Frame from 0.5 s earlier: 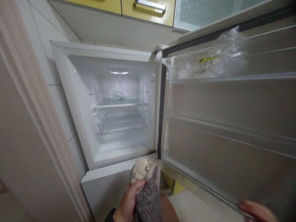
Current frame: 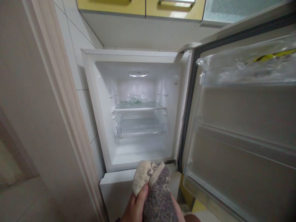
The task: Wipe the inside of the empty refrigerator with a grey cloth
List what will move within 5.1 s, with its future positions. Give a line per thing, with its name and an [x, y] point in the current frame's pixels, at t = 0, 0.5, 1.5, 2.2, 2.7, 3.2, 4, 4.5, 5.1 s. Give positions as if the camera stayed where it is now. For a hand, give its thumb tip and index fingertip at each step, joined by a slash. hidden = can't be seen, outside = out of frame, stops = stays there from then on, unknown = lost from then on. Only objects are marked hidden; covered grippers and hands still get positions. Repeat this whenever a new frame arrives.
grey cloth: [154, 190] [153, 121] [120, 103] [120, 106] [143, 106] [150, 105] [128, 106] [141, 124] [138, 144]
left hand: [145, 185]/[147, 175] [114, 123]/[111, 114] [107, 115]/[94, 104] stops

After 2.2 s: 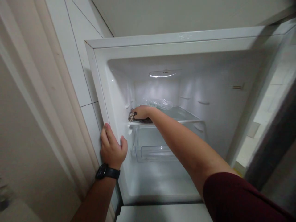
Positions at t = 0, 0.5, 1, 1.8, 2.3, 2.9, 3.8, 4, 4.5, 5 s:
grey cloth: [137, 117] [168, 118] [177, 116] [149, 120] [171, 150] [161, 167] [141, 180] [136, 183] [177, 214] [210, 174]
right hand: [135, 119]/[133, 116] [167, 118]/[167, 114] [175, 116]/[176, 114] [151, 123]/[150, 119] [182, 167]/[176, 153] [161, 164]/[161, 163] unknown

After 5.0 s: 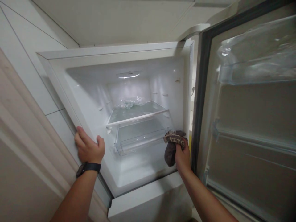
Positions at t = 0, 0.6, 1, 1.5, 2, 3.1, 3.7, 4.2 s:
grey cloth: [173, 146] [166, 70] [116, 81] [125, 75] [174, 72] [167, 71] [173, 80] [155, 106]
right hand: [177, 141]/[179, 136] [172, 73]/[181, 62] [126, 74]/[132, 72] [127, 85]/[126, 76] [163, 77]/[162, 80] [160, 77]/[160, 78] [159, 86]/[160, 87] [153, 109]/[154, 108]

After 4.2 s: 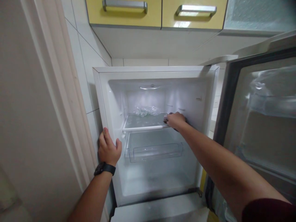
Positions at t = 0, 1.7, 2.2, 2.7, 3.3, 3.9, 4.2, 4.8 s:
grey cloth: [170, 119] [127, 121] [139, 121] [153, 121] [151, 123] [153, 113] [152, 108] [152, 115]
glass refrigerator shelf: [150, 122] [150, 122] [150, 122] [150, 122] [154, 123] [153, 117] [152, 113] [153, 120]
right hand: [168, 122]/[169, 121] [128, 122]/[127, 122] unknown

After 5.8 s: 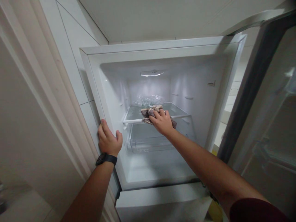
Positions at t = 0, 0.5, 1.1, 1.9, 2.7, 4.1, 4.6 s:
grey cloth: [154, 114] [153, 115] [166, 142] [148, 156] [161, 162] [163, 161] [139, 167]
right hand: [151, 119]/[151, 118] [151, 119]/[150, 119] [170, 151]/[167, 143] [151, 165]/[147, 156] [157, 164]/[156, 159] [153, 160]/[157, 158] [131, 177]/[133, 171]

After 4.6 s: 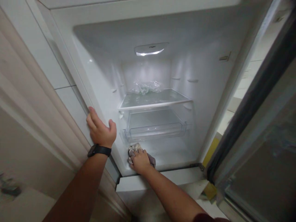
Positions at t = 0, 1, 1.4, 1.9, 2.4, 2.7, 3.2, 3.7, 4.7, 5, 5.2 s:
grey cloth: [138, 155] [171, 152] [147, 163] [151, 170] [148, 161] [143, 156] [148, 166] [170, 155] [166, 148] [167, 161] [187, 190]
right hand: [130, 165]/[132, 159] [163, 154]/[165, 150] [140, 177]/[141, 169] [153, 186]/[151, 179] [148, 169]/[146, 155] [136, 164]/[138, 153] [149, 175]/[149, 167] [168, 148]/[168, 145] [165, 154]/[166, 147] [171, 166]/[169, 160] [192, 186]/[186, 179]

